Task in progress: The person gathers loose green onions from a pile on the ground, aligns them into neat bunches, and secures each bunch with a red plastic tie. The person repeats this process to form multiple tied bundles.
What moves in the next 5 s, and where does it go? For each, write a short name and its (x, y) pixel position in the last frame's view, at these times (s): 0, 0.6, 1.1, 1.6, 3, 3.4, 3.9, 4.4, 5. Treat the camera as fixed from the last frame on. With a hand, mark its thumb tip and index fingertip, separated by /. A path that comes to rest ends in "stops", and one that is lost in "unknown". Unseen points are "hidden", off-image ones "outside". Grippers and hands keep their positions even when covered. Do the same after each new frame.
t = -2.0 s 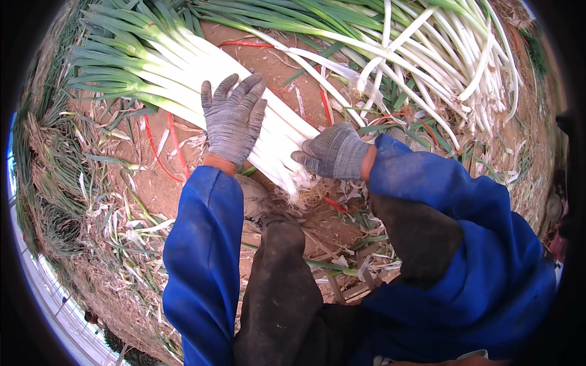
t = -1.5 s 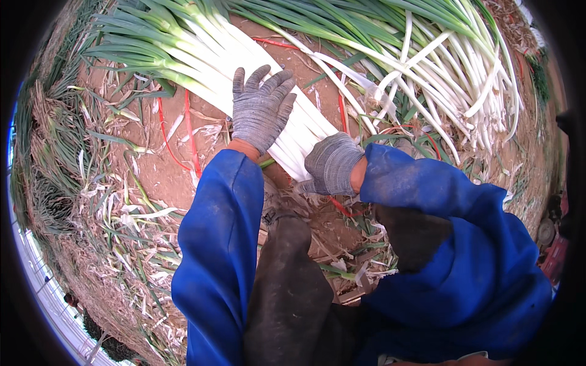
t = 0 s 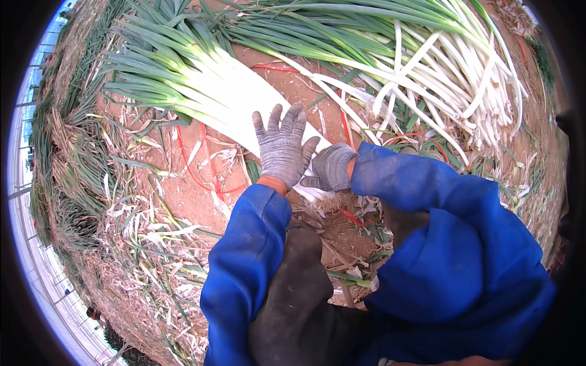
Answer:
bunch of green onions: (224, 93) (233, 99) (244, 105) (244, 102) (234, 99) (228, 99) (237, 107) (228, 113) (228, 113)
red plastic tie: (347, 128) (347, 128) (347, 128) (367, 141) (346, 143) (349, 132) (307, 169) (281, 187) (315, 167)
left hand: (314, 141)/(303, 114) (311, 141)/(302, 115) (309, 143)/(300, 118) (308, 142)/(298, 117) (309, 143)/(299, 119) (310, 142)/(300, 118) (316, 137)/(304, 115) (290, 197)/(286, 198) (311, 198)/(315, 202)
right hand: (307, 185)/(326, 174) (307, 186)/(327, 177) (343, 129)/(342, 134) (383, 115)/(384, 113) (358, 149)/(361, 144) (375, 139)/(385, 137) (309, 206)/(312, 197) (305, 205)/(309, 198) (308, 199)/(308, 194)

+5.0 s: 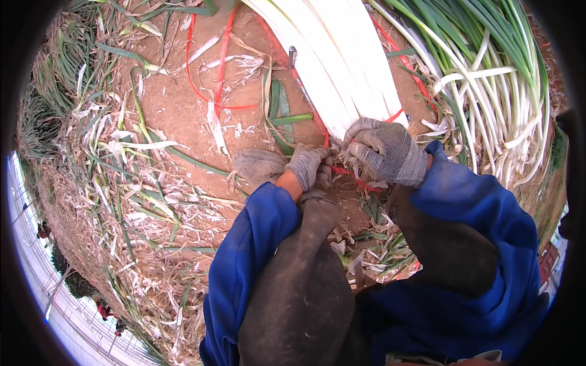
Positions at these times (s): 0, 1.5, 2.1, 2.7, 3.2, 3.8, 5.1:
red plastic tie: (392, 118) (362, 129) (374, 126) (368, 127) (375, 127) (362, 130) (358, 135)
left hand: (323, 151)/(325, 157) (341, 159)/(340, 163) (341, 141)/(337, 133) (341, 148)/(331, 149) (342, 142)/(335, 129) (333, 156)/(334, 140) (315, 135)/(307, 145)
right hand: (348, 151)/(346, 145) (341, 134)/(335, 141) (348, 134)/(343, 146) (348, 130)/(340, 142) (350, 130)/(342, 148) (350, 124)/(350, 155) (409, 155)/(414, 152)

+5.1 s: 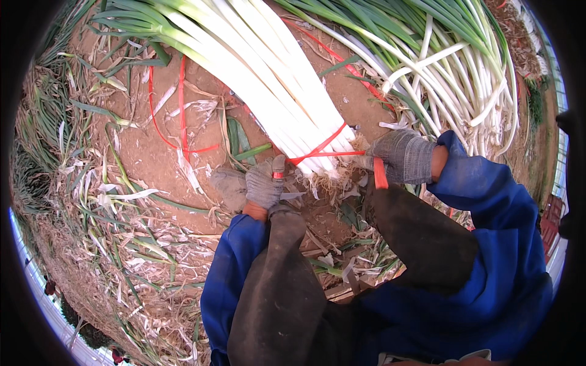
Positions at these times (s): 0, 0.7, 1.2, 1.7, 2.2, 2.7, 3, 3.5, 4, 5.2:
red plastic tie: (319, 152) (333, 139) (313, 157) (298, 155) (308, 158) (307, 156) (305, 157) (312, 157) (316, 166) (297, 173)
left hand: (280, 160)/(277, 169) (285, 158)/(280, 166) (285, 157)/(280, 164) (233, 163)/(223, 157) (375, 190)/(379, 178) (359, 182)/(364, 174) (265, 173)/(282, 174) (269, 173)/(276, 182) (292, 171)/(289, 181) (288, 175)/(287, 186)
right hand: (372, 161)/(378, 156) (295, 168)/(294, 157) (295, 117)/(322, 141) (283, 111)/(302, 129) (289, 117)/(320, 134) (287, 114)/(314, 134) (286, 112)/(314, 136) (308, 125)/(328, 146) (343, 203)/(353, 190) (305, 198)/(303, 195)

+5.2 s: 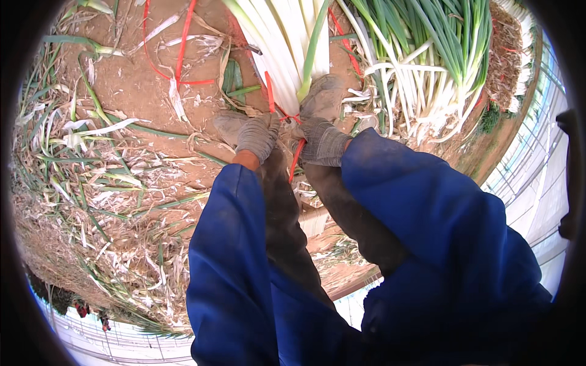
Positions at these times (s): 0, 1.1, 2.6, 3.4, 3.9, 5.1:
red plastic tie: (289, 118) (300, 116) (262, 120) (286, 102) (286, 103) (287, 112)
left hand: (279, 117)/(272, 121) (277, 111)/(268, 116) (250, 126)/(260, 128) (289, 117)/(286, 113) (291, 114)/(282, 104) (258, 109)/(268, 113)
right hand: (299, 143)/(296, 139) (319, 141)/(321, 145) (285, 120)/(283, 116) (283, 101)/(287, 116) (280, 106)/(287, 122) (288, 120)/(292, 117)

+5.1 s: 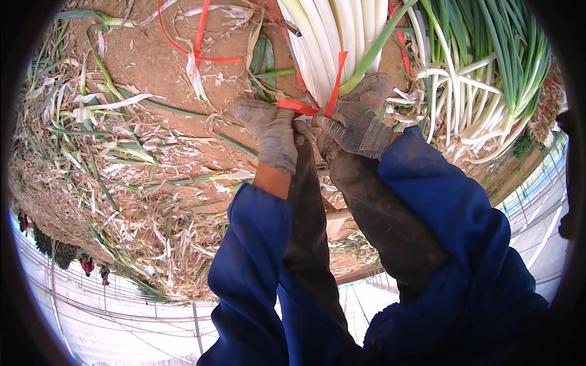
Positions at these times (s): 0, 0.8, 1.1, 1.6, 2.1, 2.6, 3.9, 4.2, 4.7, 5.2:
bunch of green onions: (334, 32) (334, 32) (334, 32) (334, 32) (334, 32) (334, 32) (329, 14) (276, 24) outside outside
red plastic tie: (319, 112) (335, 117) stops
loose green onion leaf: (377, 46) (377, 46) (395, 20) (364, 66) (365, 53) hidden hidden hidden hidden hidden
left hand: (284, 101)/(295, 108) (267, 92)/(263, 98) (219, 127)/(224, 131) (220, 166)/(229, 168) (231, 164)/(242, 164) (246, 84)/(255, 87) outside outside outside unknown
right hand: (318, 121)/(324, 117) (413, 94)/(405, 113) (374, 32)/(379, 42) unknown

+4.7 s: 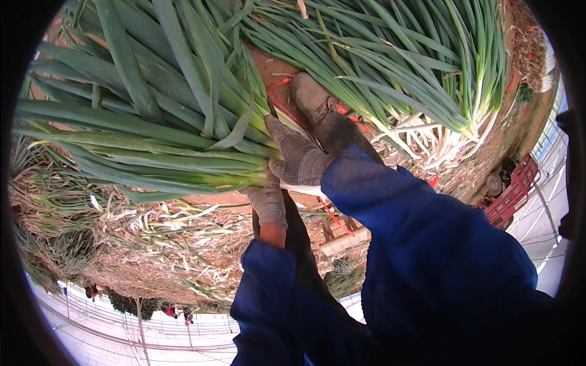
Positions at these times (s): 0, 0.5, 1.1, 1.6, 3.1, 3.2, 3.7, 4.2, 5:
bunch of green onions: (243, 137) (235, 135) (231, 127) (236, 129) (243, 139) stops
left hand: (276, 164)/(246, 162) (271, 126)/(263, 107) (265, 120)/(256, 111) (263, 116)/(257, 109) (264, 150)/(261, 124) (265, 147)/(262, 121) (263, 153)/(266, 127) (265, 166)/(267, 138) (260, 166)/(261, 140)
right hand: (274, 160)/(273, 118) (272, 176)/(282, 131) (256, 174)/(280, 126) (272, 167)/(284, 123) (298, 161)/(295, 145) (299, 156)/(296, 143) (312, 135)/(310, 130) (298, 155)/(297, 145) (287, 145)/(292, 131)

